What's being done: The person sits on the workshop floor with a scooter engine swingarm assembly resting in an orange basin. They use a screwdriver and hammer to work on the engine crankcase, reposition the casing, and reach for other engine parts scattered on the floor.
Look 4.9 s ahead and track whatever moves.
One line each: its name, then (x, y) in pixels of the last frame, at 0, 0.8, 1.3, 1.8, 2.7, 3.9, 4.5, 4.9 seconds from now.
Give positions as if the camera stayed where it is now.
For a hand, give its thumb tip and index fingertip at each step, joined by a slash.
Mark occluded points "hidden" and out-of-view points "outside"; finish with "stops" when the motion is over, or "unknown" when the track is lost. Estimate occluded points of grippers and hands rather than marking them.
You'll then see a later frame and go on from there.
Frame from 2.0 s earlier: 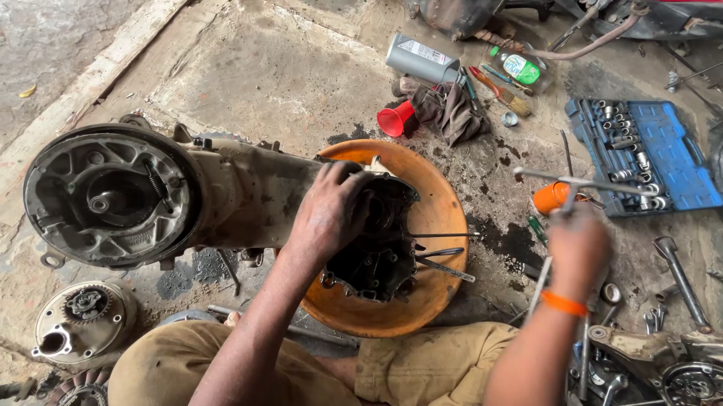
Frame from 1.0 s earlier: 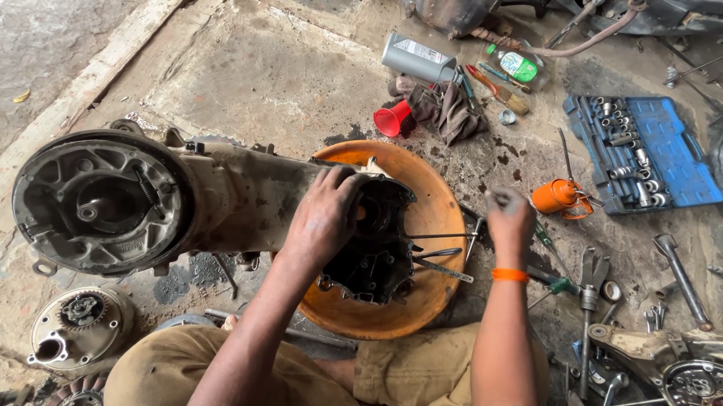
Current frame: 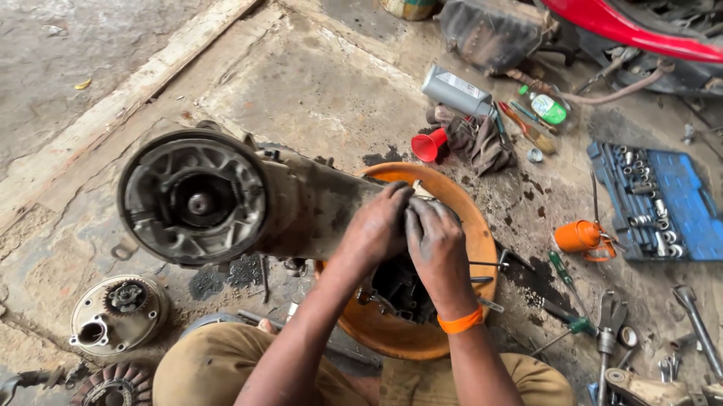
scooter engine swingarm assembly: (303, 210) (296, 213) (298, 214) (294, 213) (293, 212) (289, 212) (287, 206) (282, 206)
left hand: (408, 224)/(408, 185) (406, 221)/(404, 190) (407, 218)/(404, 191) (408, 214)/(403, 188) (407, 217)/(406, 193) (408, 226)/(407, 191) (402, 215)/(391, 203) (387, 216)/(389, 201)
right hand: (410, 213)/(414, 199) (397, 202)/(407, 205) (396, 209)/(412, 214) (399, 198)/(412, 217) (401, 204)/(411, 209) (405, 206)/(407, 203) (418, 247)/(422, 238) (436, 236)/(438, 232)

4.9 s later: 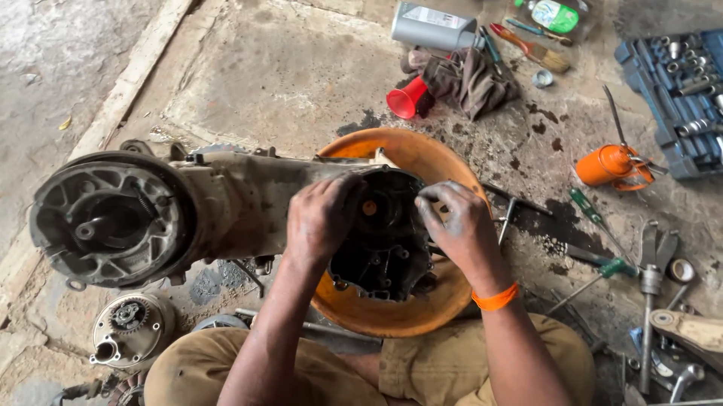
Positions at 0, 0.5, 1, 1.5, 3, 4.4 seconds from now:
right hand: (421, 200)/(423, 195) (432, 200)/(438, 191) (425, 215)/(432, 195) (421, 215)/(429, 199) (421, 217)/(430, 202) (418, 216)/(428, 207)

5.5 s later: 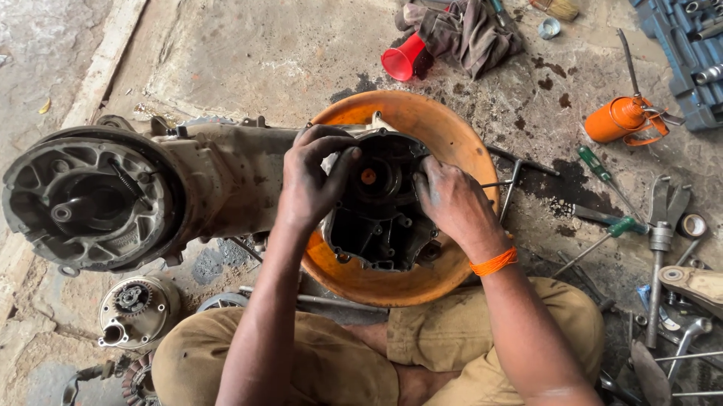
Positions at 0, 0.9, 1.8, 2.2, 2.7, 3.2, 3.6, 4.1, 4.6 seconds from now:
scooter engine swingarm assembly: (232, 185) (253, 184) (236, 180) (245, 180) (245, 177) (238, 182) (229, 186) stops
left hand: (356, 152)/(352, 142) (377, 161)/(358, 143) (359, 146)/(340, 143) (347, 152)/(338, 148) (347, 152)/(346, 142) (362, 163)/(364, 133) (357, 161)/(358, 143) (359, 157)/(345, 144) (364, 165)/(343, 153)

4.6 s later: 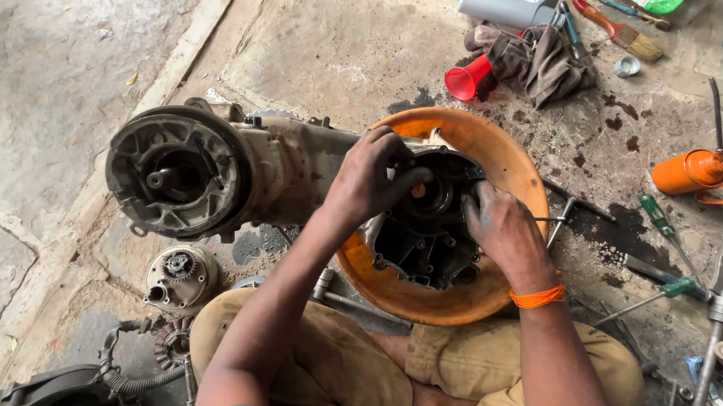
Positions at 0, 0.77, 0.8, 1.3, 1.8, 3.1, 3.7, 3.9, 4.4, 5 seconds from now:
scooter engine swingarm assembly: (289, 174) (292, 172) (291, 172) (295, 175) (296, 174) (311, 170) (313, 169) (315, 168) (322, 168) (322, 167)
left hand: (423, 176)/(404, 160) (426, 173)/(408, 156) (426, 177)/(410, 156) (426, 171)/(421, 149) (421, 166)/(415, 155) (443, 178)/(442, 129) (444, 177)/(441, 128) (441, 177)/(443, 128) (437, 173)/(453, 124) (441, 179)/(453, 126)
right hand: (468, 202)/(479, 199) (468, 199)/(480, 195) (468, 199)/(480, 196) (471, 202)/(483, 199) (473, 191)/(480, 186) (463, 141)/(458, 126) (458, 137)/(466, 133) (447, 134)/(452, 124) (461, 121)/(484, 141) (457, 135)/(471, 135)

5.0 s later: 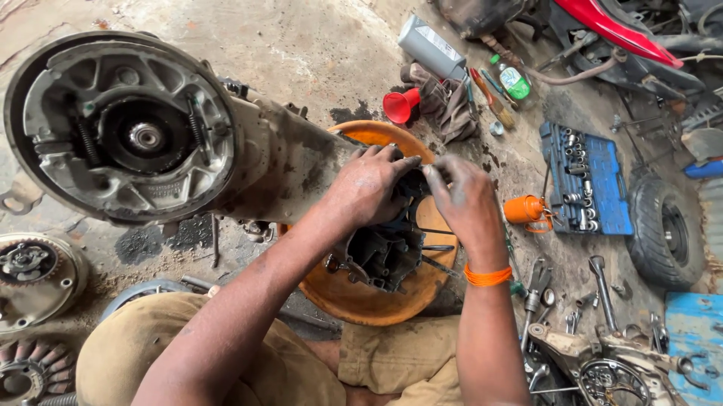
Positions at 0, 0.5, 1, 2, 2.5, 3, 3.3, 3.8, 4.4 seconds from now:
scooter engine swingarm assembly: (269, 165) (270, 166) (265, 170) (262, 170) (262, 171) (261, 167) (261, 172) (257, 171) (253, 169)
right hand: (428, 169)/(435, 171) (420, 157)/(436, 170) (422, 157)/(436, 175) (426, 151)/(434, 173) (430, 155)/(437, 170) (423, 161)/(433, 172) (428, 148)/(436, 168) (425, 155)/(432, 179) (420, 148)/(432, 170)

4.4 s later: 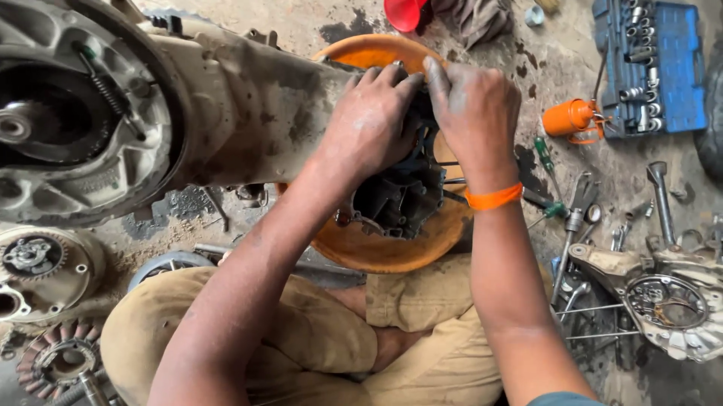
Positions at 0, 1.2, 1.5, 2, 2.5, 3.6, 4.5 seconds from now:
scooter engine swingarm assembly: (226, 115) (237, 108) (266, 106) (266, 110) (242, 101) (229, 107) (219, 99)
T-handle socket wrench: hidden hidden (477, 164) (433, 170) (518, 169) (599, 64) (603, 77)
left hand: (411, 124)/(416, 77) (411, 116)/(407, 69) (410, 107)/(413, 78) (409, 89)/(398, 89) (410, 85)/(408, 66) (406, 81)/(421, 55) (418, 87)/(421, 64)
right hand: (429, 65)/(446, 92) (493, 94)/(487, 117) (497, 169)/(499, 170) (447, 156)/(449, 154) (565, 131)/(568, 131) outside/(704, 67) outside/(714, 96)

